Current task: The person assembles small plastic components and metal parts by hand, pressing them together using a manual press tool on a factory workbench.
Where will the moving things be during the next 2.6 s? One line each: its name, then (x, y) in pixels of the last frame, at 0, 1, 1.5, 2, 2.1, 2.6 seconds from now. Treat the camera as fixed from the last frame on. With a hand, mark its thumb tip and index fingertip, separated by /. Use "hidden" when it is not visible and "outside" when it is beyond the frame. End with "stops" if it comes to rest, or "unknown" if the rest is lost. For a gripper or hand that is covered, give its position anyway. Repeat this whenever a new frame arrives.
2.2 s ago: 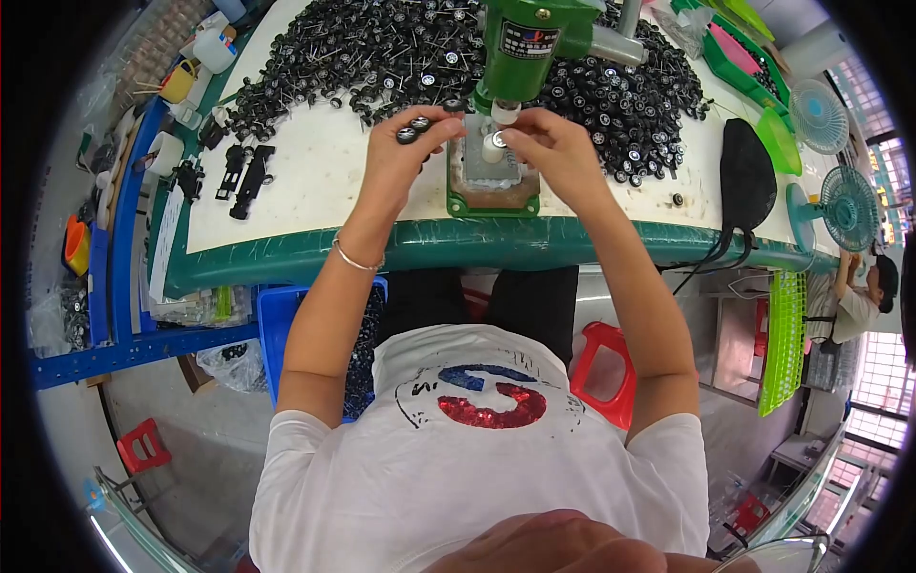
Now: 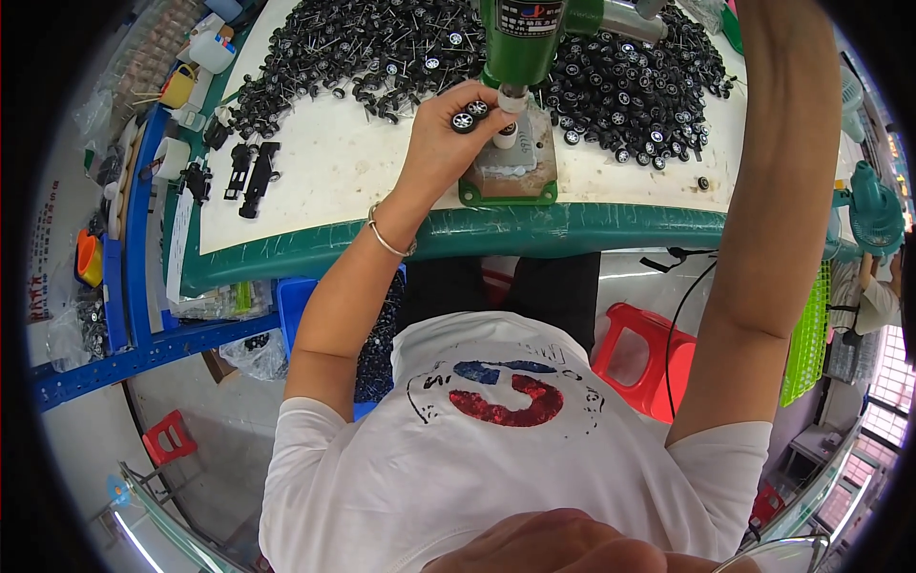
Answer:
bunch of black wheels on axles: (469, 116) (462, 102) (423, 98) (417, 106) (394, 121) (383, 106)
left hand: (512, 118)/(508, 112) (493, 102)/(495, 82) (439, 100)/(430, 96) (401, 112)/(408, 104) (387, 126)/(389, 117) (408, 98)/(414, 92)

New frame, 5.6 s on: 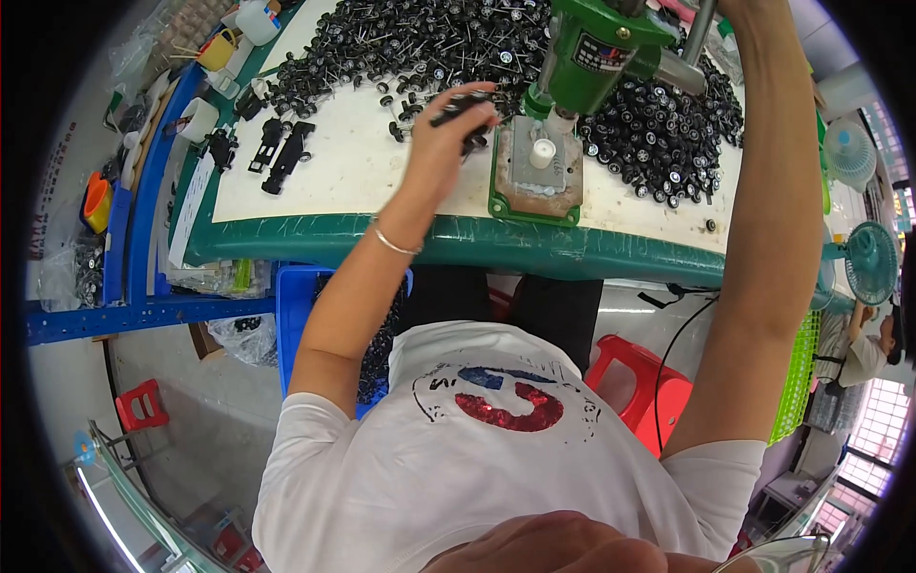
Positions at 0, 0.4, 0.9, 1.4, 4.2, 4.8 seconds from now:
metal press lever: (700, 29) (696, 39) (696, 39) (696, 39) hidden (703, 50)
bunch of black wheels on axles: (461, 107) (453, 139) (446, 119) (475, 134) (515, 125) (473, 138)
left hand: (491, 109)/(491, 94) (472, 142)/(458, 134) (462, 127)/(455, 117) (507, 140)/(511, 131) (556, 139)/(555, 126) (480, 151)/(461, 144)

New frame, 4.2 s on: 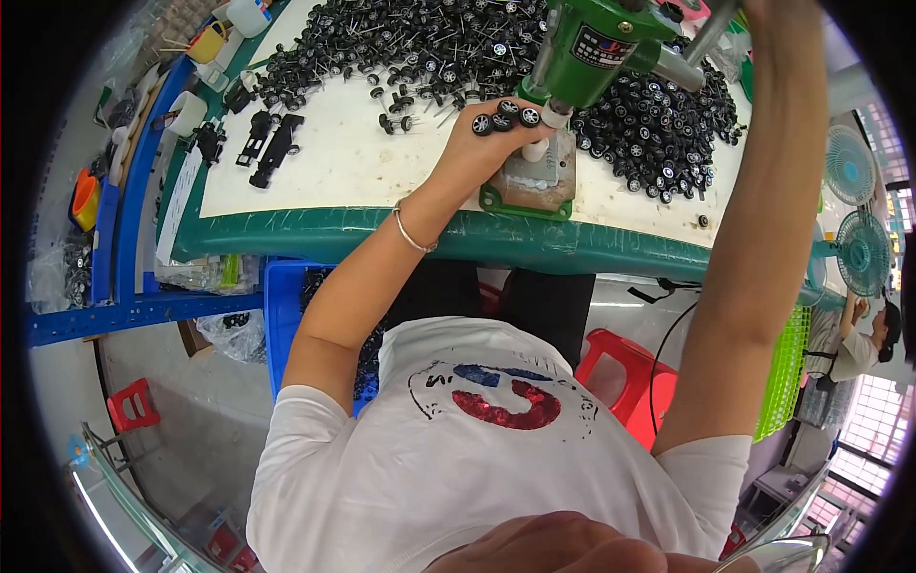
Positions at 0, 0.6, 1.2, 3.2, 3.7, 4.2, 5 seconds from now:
metal press lever: hidden (698, 46) (698, 46) hidden (723, 54) (693, 22) (696, 33)
bunch of black wheels on axles: (505, 119) (461, 132) (457, 121) (505, 118) (505, 125) (431, 97) (441, 108)
small black toy wheel: hidden hidden (613, 169) (539, 146) hidden hidden hidden
left hand: (546, 132)/(545, 120) (468, 145)/(449, 138) (492, 128)/(492, 123) (548, 134)/(545, 120) (544, 139)/(544, 127) (464, 99)/(458, 103) (475, 115)/(475, 104)

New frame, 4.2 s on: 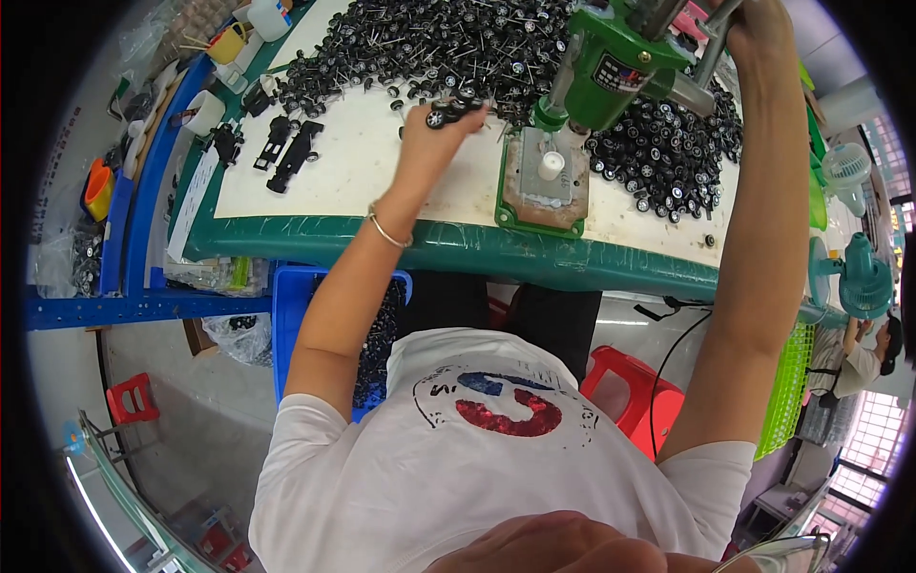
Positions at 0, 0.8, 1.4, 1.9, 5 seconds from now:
bunch of black wheels on axles: (452, 110) (462, 121) (500, 126) (511, 124) (521, 135)
small black toy wheel: hidden (609, 174) (552, 159) (555, 160) hidden
left hand: (485, 114)/(478, 117) (495, 131)/(495, 119) (538, 140)/(537, 122) (549, 142)/(546, 124) (562, 153)/(560, 144)

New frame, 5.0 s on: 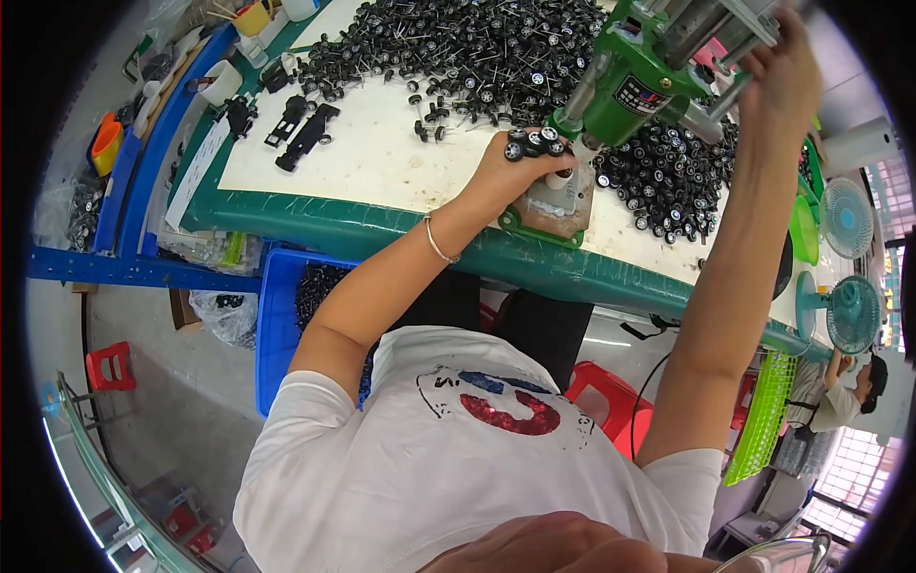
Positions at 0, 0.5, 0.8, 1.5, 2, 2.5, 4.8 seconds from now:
bunch of black wheels on axles: (534, 145) (325, 272) hidden hidden hidden hidden hidden
bunch of black wheels on axles: hidden hidden hidden (488, 124) (544, 145) (567, 152) (490, 117)
small black toy wheel: hidden hidden hidden (643, 223) (563, 170) (564, 172) hidden
left hand: (571, 166)/(570, 158) (328, 305)/(332, 278) (399, 195)/(401, 179) (482, 134)/(480, 128) (539, 157)/(539, 149) (561, 163)/(559, 155) (507, 125)/(506, 117)
right hand: (785, 17)/(772, 16) (763, 34)/(740, 22) (759, 101)/(741, 92) (635, 232)/(640, 224) (569, 165)/(569, 161) (627, 144)/(614, 133) outside

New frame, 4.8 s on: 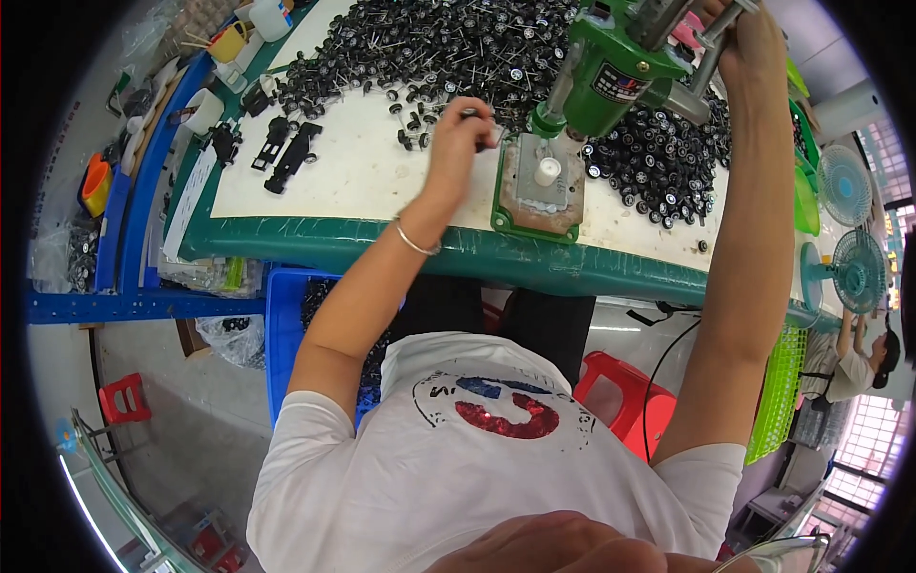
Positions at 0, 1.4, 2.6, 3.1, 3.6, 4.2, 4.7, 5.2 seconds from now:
metal press lever: (708, 60) hidden (702, 58) (706, 71) (740, 101) (707, 60) (699, 66) (699, 66)
bunch of black wheels on axles: (471, 117) (472, 139) (516, 149) (524, 148) (523, 153) (521, 148) (462, 117) (432, 124)
small black toy wheel: hidden (613, 193) (548, 169) (548, 169) (548, 169) hidden hidden hidden
left hand: (489, 124)/(487, 116) (498, 148)/(496, 133) (555, 158)/(556, 153) (561, 156)/(559, 149) (557, 161)/(556, 153) (553, 149)/(562, 133) (475, 122)/(462, 113) (457, 126)/(448, 133)
right hand: outside (615, 199)/(616, 192) (726, 64)/(705, 49) unknown

